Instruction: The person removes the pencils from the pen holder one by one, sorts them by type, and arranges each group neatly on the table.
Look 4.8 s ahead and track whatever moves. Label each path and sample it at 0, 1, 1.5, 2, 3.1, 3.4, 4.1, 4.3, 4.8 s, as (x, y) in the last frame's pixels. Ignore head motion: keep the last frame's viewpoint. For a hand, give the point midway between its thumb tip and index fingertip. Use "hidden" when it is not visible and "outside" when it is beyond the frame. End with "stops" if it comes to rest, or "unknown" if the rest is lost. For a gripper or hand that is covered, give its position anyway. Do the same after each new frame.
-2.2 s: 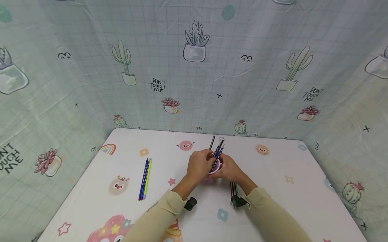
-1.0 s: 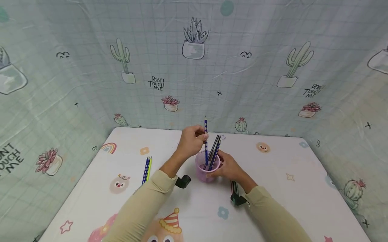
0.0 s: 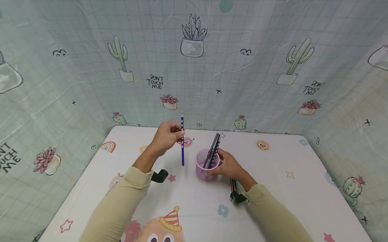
blue dotted pencil: (182, 141) (157, 155) (150, 159) (149, 166) (147, 175) (147, 174) (148, 177) stops
left hand: (183, 132) (157, 145) (152, 151) (152, 156) (148, 168) (147, 168) (151, 164) (158, 160) (187, 156)

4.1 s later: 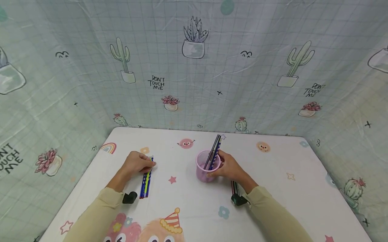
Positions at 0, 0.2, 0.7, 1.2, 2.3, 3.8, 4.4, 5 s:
dark striped pencil: (212, 151) (212, 151) (212, 151) (212, 151) (211, 151) (240, 139) (241, 154) (241, 163)
left hand: (152, 164) (159, 160) (188, 156) (203, 161) stops
right hand: (207, 166) (207, 166) (207, 166) (207, 165) (214, 135) (240, 118) (239, 130) (237, 141)

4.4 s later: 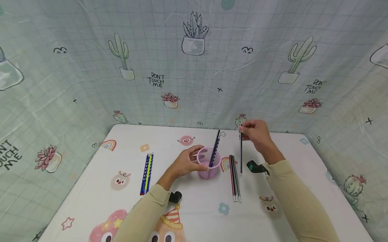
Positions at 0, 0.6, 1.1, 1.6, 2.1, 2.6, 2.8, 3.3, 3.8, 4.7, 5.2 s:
dark striped pencil: (241, 151) (241, 161) (241, 167) (241, 173) (240, 176) (239, 177) (238, 177) (238, 178) (237, 179) (237, 187) (237, 187)
right hand: (239, 128) (237, 138) (236, 145) (236, 151) (235, 155) (234, 157) (234, 158) (235, 158) (235, 159) (213, 163) (208, 164)

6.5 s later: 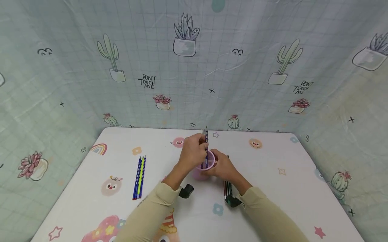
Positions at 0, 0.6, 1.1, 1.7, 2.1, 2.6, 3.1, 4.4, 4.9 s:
blue dotted pencil: (207, 147) (191, 138) (184, 141) (176, 145) (170, 147) (163, 151) (158, 154) (148, 162) (146, 165)
left hand: (206, 143) (190, 132) (183, 135) (175, 138) (168, 140) (161, 143) (157, 147) (147, 155) (145, 157)

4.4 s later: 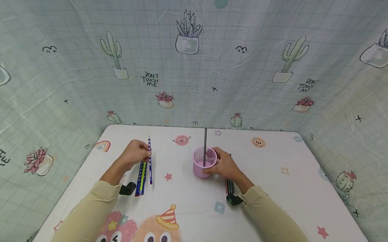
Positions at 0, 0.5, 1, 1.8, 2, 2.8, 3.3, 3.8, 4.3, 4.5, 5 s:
blue dotted pencil: (150, 159) (149, 162) (147, 165) (145, 169) (145, 170) (144, 172) (143, 174) (143, 175) (145, 171) stops
left hand: (149, 152) (147, 155) (146, 155) (145, 159) (144, 160) (145, 165) (145, 166) (146, 164) (159, 157) (165, 158) (175, 160)

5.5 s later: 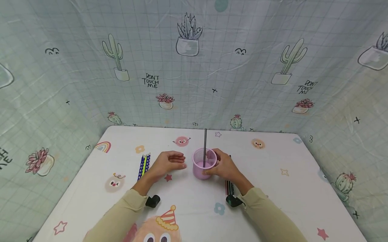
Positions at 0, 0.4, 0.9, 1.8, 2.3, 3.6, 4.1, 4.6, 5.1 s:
left hand: (184, 161) (188, 160) (195, 159) (203, 161) stops
right hand: (203, 163) (203, 163) (203, 163) (207, 159) (206, 144) (203, 136) (203, 134) (205, 132) (206, 130)

